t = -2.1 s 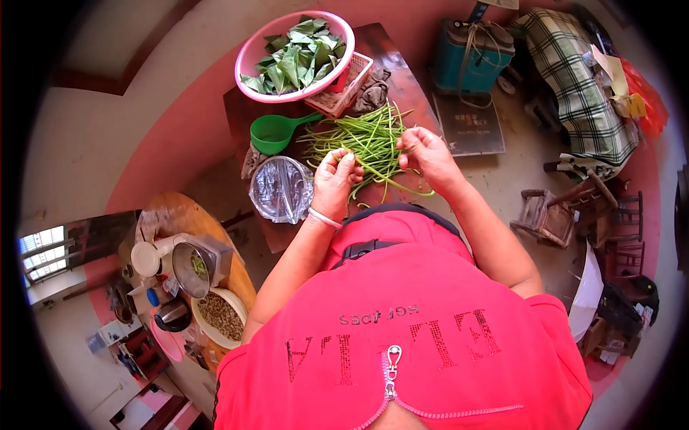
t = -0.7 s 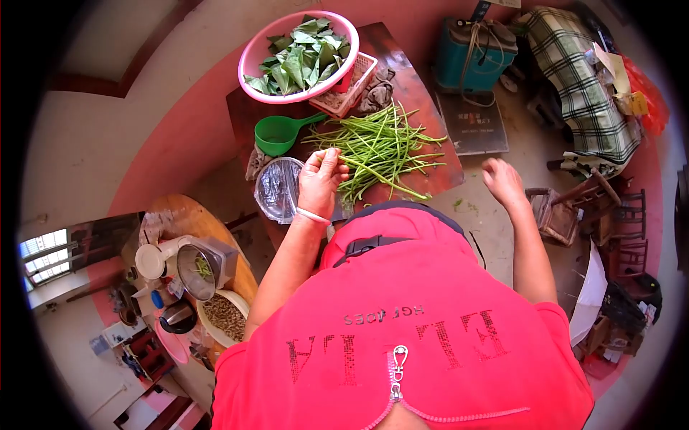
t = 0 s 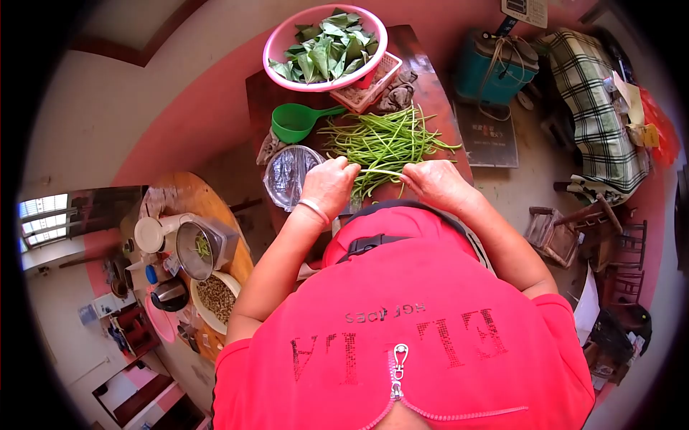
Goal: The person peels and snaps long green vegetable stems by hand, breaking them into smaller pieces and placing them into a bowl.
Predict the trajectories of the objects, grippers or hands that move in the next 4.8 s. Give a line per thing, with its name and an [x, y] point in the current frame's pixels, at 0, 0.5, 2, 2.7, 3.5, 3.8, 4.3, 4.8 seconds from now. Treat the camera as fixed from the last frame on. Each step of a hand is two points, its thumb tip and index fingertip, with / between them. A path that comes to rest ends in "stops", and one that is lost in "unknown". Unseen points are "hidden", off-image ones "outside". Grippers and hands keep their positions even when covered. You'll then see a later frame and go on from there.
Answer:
long green vegetable stem: [379, 171] [383, 177] [402, 170] [385, 165] [385, 173] [401, 185] [402, 190] [372, 174]
left hand: [354, 175]/[355, 170] [362, 183]/[357, 183] [314, 158]/[322, 156] [365, 168]/[376, 168] [373, 158]/[383, 157] [386, 166]/[396, 168] [380, 169]/[390, 171] [333, 161]/[344, 158]
right hand: [404, 180]/[416, 180] [405, 185]/[418, 186] [419, 187]/[422, 188] [382, 183]/[383, 182] [390, 172]/[388, 168] [380, 149]/[378, 143] [390, 153]/[392, 154] [475, 146]/[474, 152]

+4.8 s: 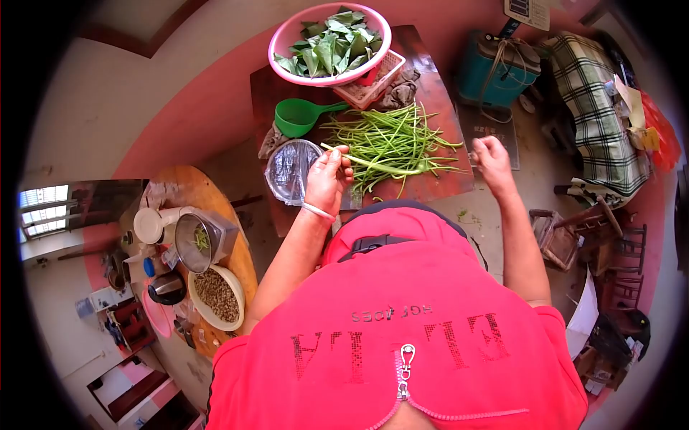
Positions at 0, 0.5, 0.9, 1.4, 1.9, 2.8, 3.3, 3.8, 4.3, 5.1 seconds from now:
long green vegetable stem: [374, 166] [381, 173] [376, 172] [385, 162] [379, 171] [382, 176] [392, 171] [385, 182] [386, 179] [389, 184]
left hand: [335, 151]/[346, 149] [353, 154]/[362, 152] [351, 157]/[353, 155] [358, 168]/[369, 169] [362, 160]/[366, 161] [368, 166]/[368, 163] [365, 174]/[371, 175] [373, 170]/[377, 170] [376, 168]/[372, 161] [387, 178]/[385, 174]
right hand: [477, 141]/[475, 147] [412, 193]/[418, 193] [406, 190]/[416, 192] [414, 180]/[418, 193] [405, 186]/[411, 197] [403, 187]/[413, 201] [410, 190]/[419, 205] [400, 196]/[406, 208] [398, 193]/[406, 206] [400, 190]/[406, 208]

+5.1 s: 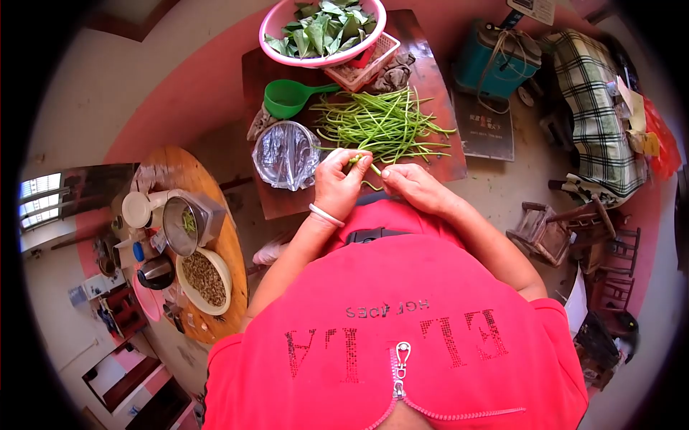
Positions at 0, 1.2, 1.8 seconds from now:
right hand: [385, 174]/[391, 193] [382, 163]/[393, 168] [381, 174]/[388, 181]

